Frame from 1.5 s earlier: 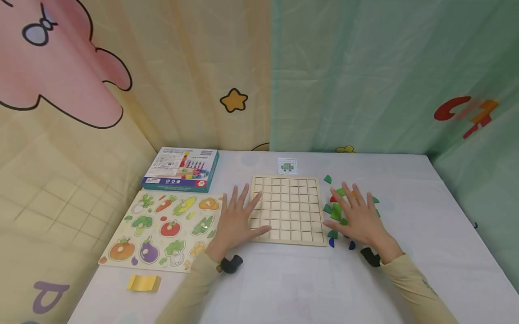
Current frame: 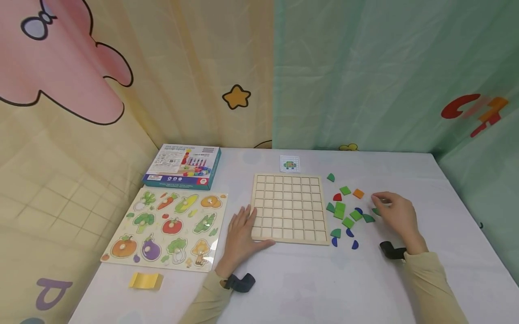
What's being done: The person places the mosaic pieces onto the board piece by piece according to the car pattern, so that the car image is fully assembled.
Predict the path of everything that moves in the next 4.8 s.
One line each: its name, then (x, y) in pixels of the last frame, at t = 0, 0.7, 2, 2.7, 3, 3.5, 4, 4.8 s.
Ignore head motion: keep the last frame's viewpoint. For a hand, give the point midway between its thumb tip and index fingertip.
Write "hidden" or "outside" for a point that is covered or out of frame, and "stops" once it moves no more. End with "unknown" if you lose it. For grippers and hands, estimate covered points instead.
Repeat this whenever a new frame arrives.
dark green quarter-circle piece: hidden (376, 198) (371, 196) (310, 193) (290, 194) (280, 193) stops
right hand: (373, 198) (383, 204) (373, 197) (311, 194) (291, 193) (279, 192) stops

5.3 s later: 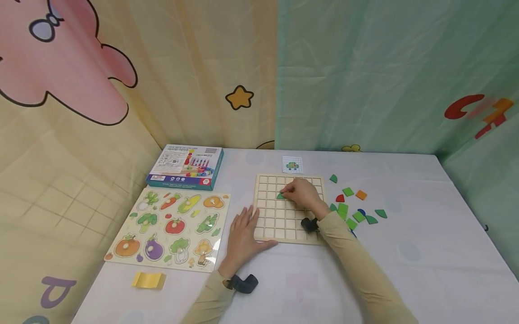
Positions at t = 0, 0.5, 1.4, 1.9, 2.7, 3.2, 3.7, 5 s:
light green square piece: (348, 192) (348, 192) (348, 192) (347, 192) (347, 193) (349, 196) (332, 196) (290, 196)
right hand: (280, 195) (286, 195) (347, 188) (350, 191) (349, 195) (351, 197) (331, 197) (289, 194)

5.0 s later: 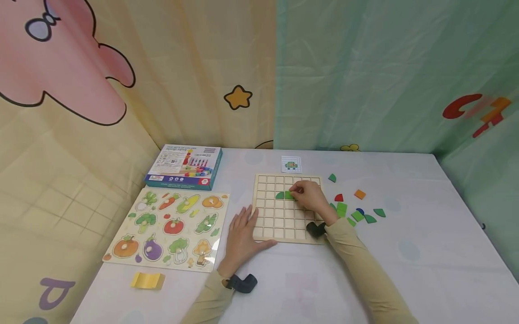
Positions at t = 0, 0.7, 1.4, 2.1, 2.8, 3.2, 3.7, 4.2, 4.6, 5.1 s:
dark green quarter-circle piece: (332, 178) (332, 178) (332, 178) (332, 178) (332, 177) (330, 178) (332, 177) (323, 181) (305, 191) (298, 196)
right hand: (288, 194) (288, 195) (297, 198) (339, 174) (334, 179) (333, 178) (333, 178) (324, 183) (307, 194) (298, 195)

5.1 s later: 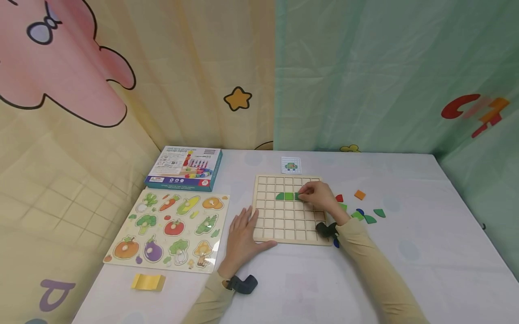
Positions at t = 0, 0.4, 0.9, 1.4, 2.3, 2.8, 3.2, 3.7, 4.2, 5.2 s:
dark green quarter-circle piece: (379, 212) (379, 212) (379, 212) (379, 212) (379, 212) (379, 212) (377, 212) (382, 214) (381, 214) (311, 203)
right hand: (298, 196) (297, 196) (298, 198) (305, 200) (350, 203) (378, 209) (379, 215) (384, 220) (383, 218) (312, 205)

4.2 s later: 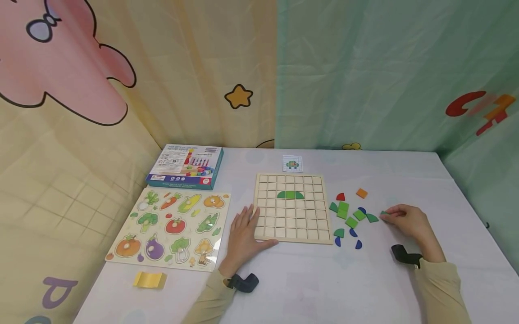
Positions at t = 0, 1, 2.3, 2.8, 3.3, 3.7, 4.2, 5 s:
dark green quarter-circle piece: (384, 213) (312, 201) (271, 203) stops
right hand: (385, 217) (313, 204) (269, 202) (270, 202) (271, 203) (293, 204) (339, 205) (345, 206)

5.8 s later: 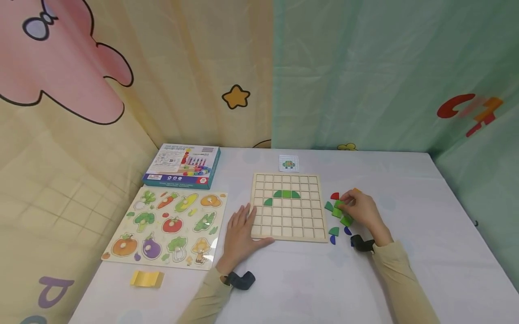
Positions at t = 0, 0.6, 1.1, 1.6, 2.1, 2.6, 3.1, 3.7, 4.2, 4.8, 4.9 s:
light green square piece: (338, 204) (315, 204) (285, 204) (277, 201) stops
right hand: (341, 205) (316, 205) (284, 205) (277, 202) (276, 200) (277, 200) (278, 203) (316, 196) (354, 186) (355, 192) (355, 192)

